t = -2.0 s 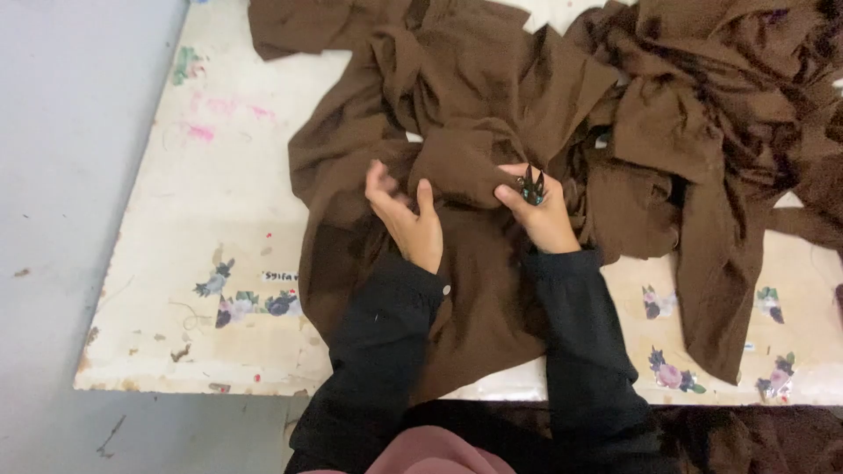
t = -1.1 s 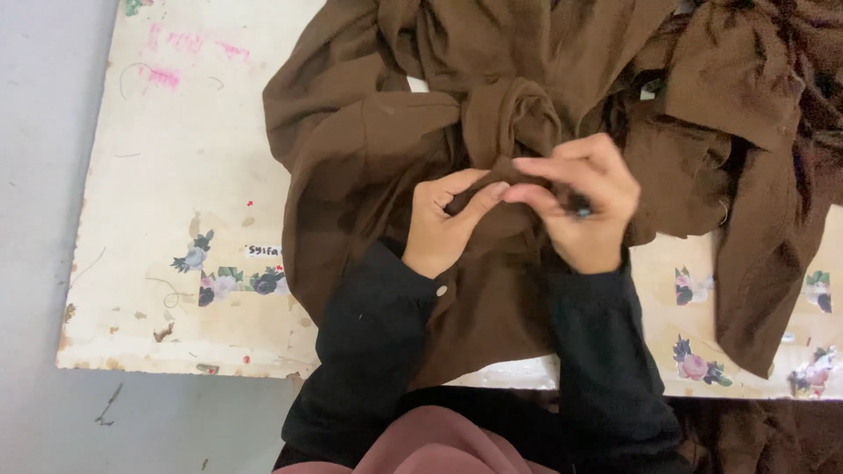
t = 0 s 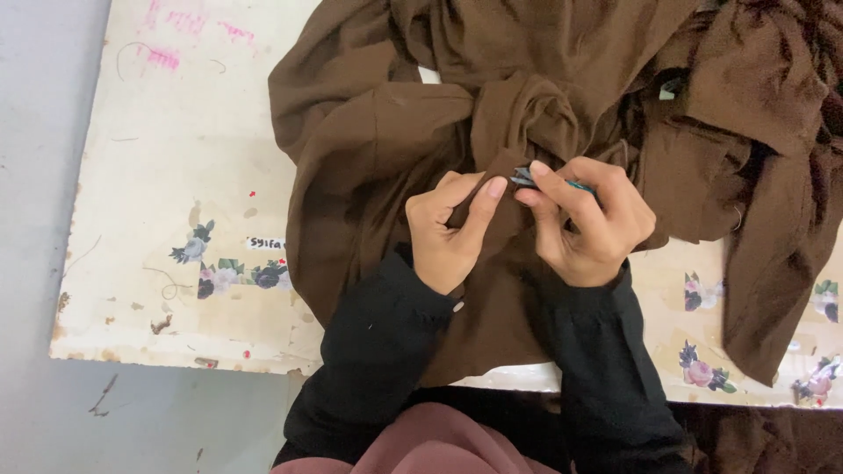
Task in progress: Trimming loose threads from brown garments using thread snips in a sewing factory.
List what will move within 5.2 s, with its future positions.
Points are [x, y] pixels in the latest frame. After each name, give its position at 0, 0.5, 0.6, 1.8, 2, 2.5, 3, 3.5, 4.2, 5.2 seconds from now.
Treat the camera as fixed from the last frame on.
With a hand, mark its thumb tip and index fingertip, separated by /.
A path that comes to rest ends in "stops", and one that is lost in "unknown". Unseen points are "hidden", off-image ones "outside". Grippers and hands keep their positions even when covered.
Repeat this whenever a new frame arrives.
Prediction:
black and teal thread snips: [551, 183] [595, 204] [615, 193] [685, 174] [580, 233] [744, 212] [575, 234] [608, 219] [570, 223] [661, 190]
brown garment: [450, 169] [455, 171] [456, 171] [463, 177] [461, 174] [462, 173] [464, 175] [465, 181] [452, 178] [477, 250]
left hand: [501, 181]/[508, 189] [511, 187]/[516, 195] [532, 231]/[505, 220] [480, 178]/[466, 207] [476, 169]/[481, 197] [437, 148]/[451, 132] [461, 165]/[478, 172] [472, 157]/[472, 193] [452, 150]/[464, 127] [602, 166]/[569, 81]
right hand: [525, 184]/[532, 163] [523, 197]/[560, 143] [563, 159]/[581, 158] [644, 133]/[654, 111] [505, 216]/[525, 180] [795, 174]/[722, 200] [525, 182]/[526, 188] [573, 199]/[553, 221] [499, 213]/[515, 175] [591, 156]/[593, 160]

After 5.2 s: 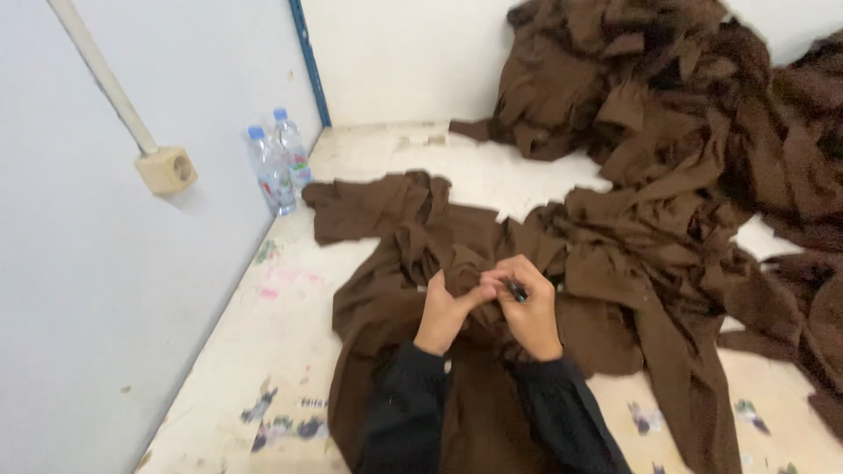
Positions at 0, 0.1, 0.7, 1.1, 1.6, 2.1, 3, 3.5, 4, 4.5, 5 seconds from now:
black and teal thread snips: [515, 290] [523, 290] [534, 284] [581, 275] [513, 309] [507, 312] [550, 303] [528, 316] [538, 281] [527, 289] [601, 278]
brown garment: [450, 336] [447, 323] [445, 315] [446, 313] [451, 310] [453, 311] [454, 313] [454, 314] [454, 317] [452, 310] [457, 318]
left hand: [492, 285]/[478, 263] [500, 290]/[479, 260] [487, 289]/[480, 262] [486, 304]/[473, 270] [484, 297]/[476, 279] [482, 294]/[480, 278] [486, 306]/[480, 281] [479, 314]/[470, 296] [486, 309]/[477, 288] [511, 318]/[508, 294] [464, 310]/[450, 273]
right hand: [485, 281]/[485, 281] [490, 275]/[489, 279] [506, 275]/[501, 293] [570, 252]/[565, 267] [462, 304]/[474, 278] [486, 285]/[492, 292] [507, 291]/[513, 283] [491, 286]/[496, 292] [535, 251]/[530, 263] [499, 269]/[478, 274] [570, 250]/[567, 271]

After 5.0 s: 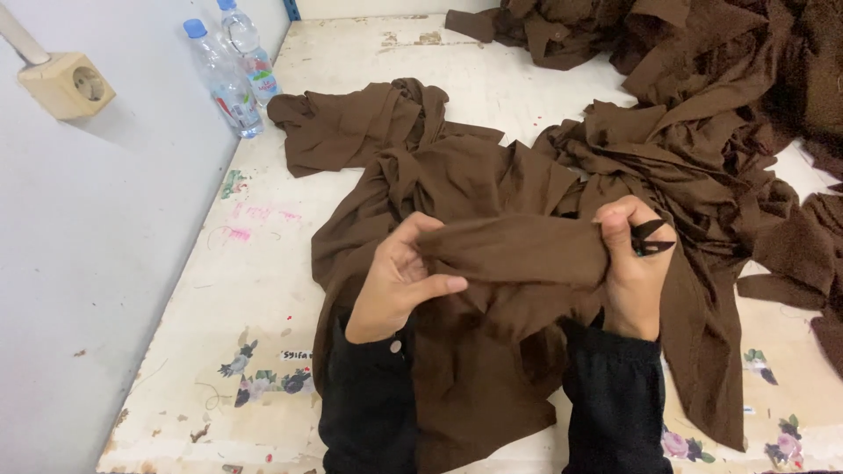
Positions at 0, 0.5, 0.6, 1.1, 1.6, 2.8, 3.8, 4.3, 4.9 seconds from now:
black and teal thread snips: [647, 241] [573, 255] [589, 257] [540, 258] [561, 281] [561, 259] [615, 241] [612, 256] [587, 246]
brown garment: [454, 290] [455, 286] [453, 287] [457, 284] [460, 284] [482, 285] [456, 286] stops
left hand: [465, 282]/[447, 233] [511, 312]/[506, 259] [520, 306]/[509, 275] [502, 267]/[505, 275] [503, 260]/[511, 268] [468, 232]/[473, 234] [480, 236]/[426, 185] [433, 206]/[446, 226] [497, 247]/[511, 229]
right hand: [609, 203]/[599, 229] [529, 226]/[526, 245] [541, 223]/[538, 247] [494, 246]/[495, 256] [498, 256]/[502, 251] [509, 231]/[508, 233] [574, 216]/[559, 210] [561, 240]/[555, 256] [536, 218]/[544, 210]

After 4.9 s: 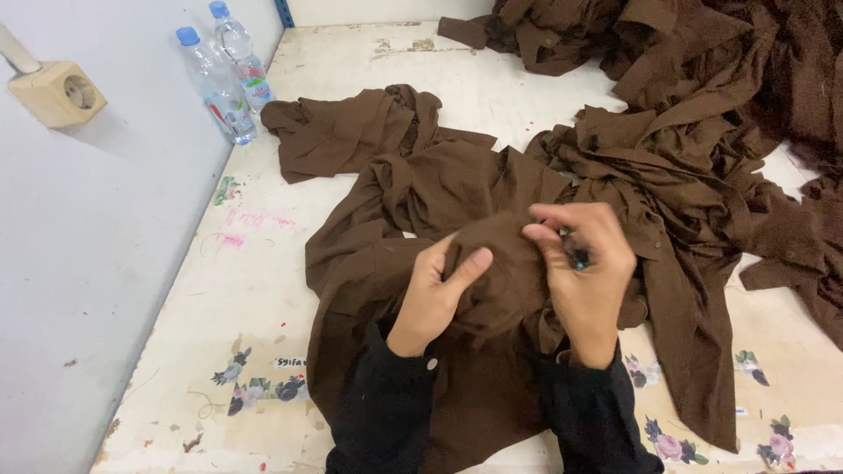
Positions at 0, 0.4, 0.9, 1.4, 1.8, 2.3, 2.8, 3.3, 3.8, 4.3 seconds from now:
black and teal thread snips: [574, 252] [566, 268] [524, 286] [526, 287] [600, 297] [607, 301] [639, 285] [565, 289] [553, 269] [522, 279]
left hand: [486, 253]/[500, 235] [475, 250]/[482, 227] [461, 248]/[477, 249] [438, 240]/[433, 290] [427, 236]/[430, 285] [460, 250]/[445, 306] [421, 234]/[402, 277] [469, 258]/[475, 256] [450, 253]/[461, 255] [461, 252]/[442, 284]
right hand: [525, 224]/[532, 216] [525, 229]/[515, 256] [486, 249]/[484, 260] [473, 263]/[468, 273] [542, 284]/[535, 293] [574, 299]/[557, 329] [579, 260]/[575, 256] [523, 267]/[519, 290] [533, 284]/[539, 212] [499, 281]/[499, 266]

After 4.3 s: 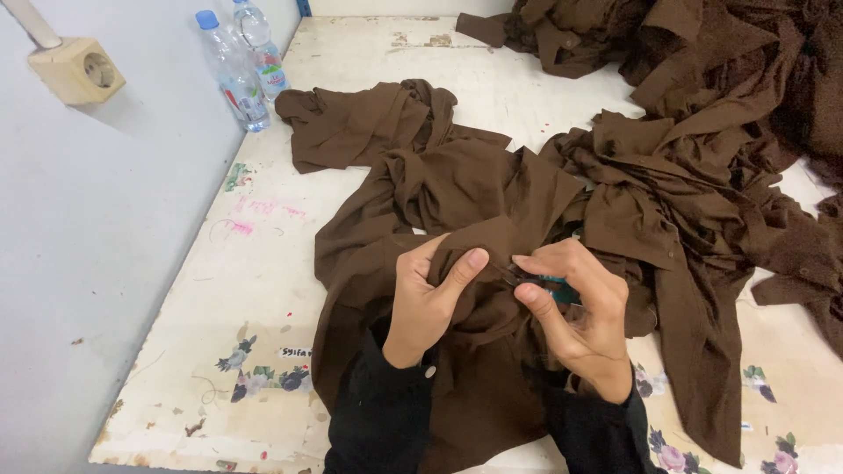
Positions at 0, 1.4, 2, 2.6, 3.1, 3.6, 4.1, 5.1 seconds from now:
black and teal thread snips: [544, 283] [604, 240] [500, 243] [498, 300] [518, 309] [533, 315] [544, 317] [560, 321]
brown garment: [454, 292] [455, 284] [449, 269] [446, 300] [439, 312] [445, 307] [440, 312] [437, 311]
left hand: [482, 252]/[460, 283] [438, 206]/[444, 222] [484, 230]/[487, 242] [480, 286]/[478, 285] [482, 311]/[482, 302] [443, 300]/[447, 329] [488, 333]/[486, 315] [497, 351]/[472, 382]
right hand: [520, 284]/[520, 268] [559, 229]/[565, 237] [475, 242]/[473, 222] [485, 292]/[489, 289] [494, 297]/[493, 305] [505, 299]/[502, 312] [518, 297]/[514, 313] [533, 296]/[531, 316]

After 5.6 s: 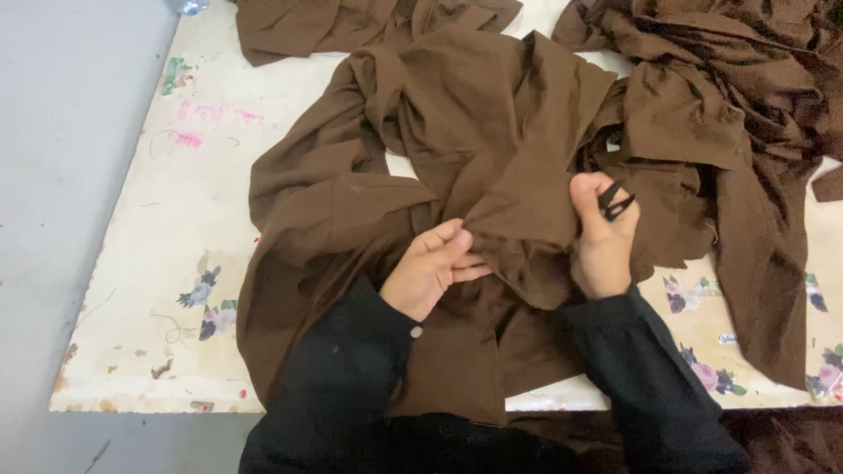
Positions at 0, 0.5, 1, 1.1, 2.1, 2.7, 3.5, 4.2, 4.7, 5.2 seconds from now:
black and teal thread snips: [613, 203] [597, 235] [547, 260] [551, 259] [563, 252] [532, 260] [518, 258] [615, 205] [622, 241] [527, 280]
brown garment: [435, 217] [431, 217] [426, 213] [428, 213] [429, 210] [426, 212] [434, 220] [436, 233] [430, 249] [425, 239]
left hand: [479, 234]/[473, 238] [489, 262]/[482, 210] [490, 262]/[462, 240] [484, 260]/[451, 244] [503, 278]/[521, 269] [502, 282]/[510, 221] [464, 240]/[434, 166] [462, 243]/[452, 259] [478, 346]/[502, 245] [470, 261]/[475, 198]
right hand: [573, 177]/[574, 193] [555, 196]/[556, 186] [491, 249]/[492, 247] [496, 250]/[496, 250] [525, 231]/[516, 245] [513, 262]/[505, 254] [481, 275]/[474, 240] [564, 186]/[567, 177] [569, 266]/[571, 212] [507, 238]/[494, 230]

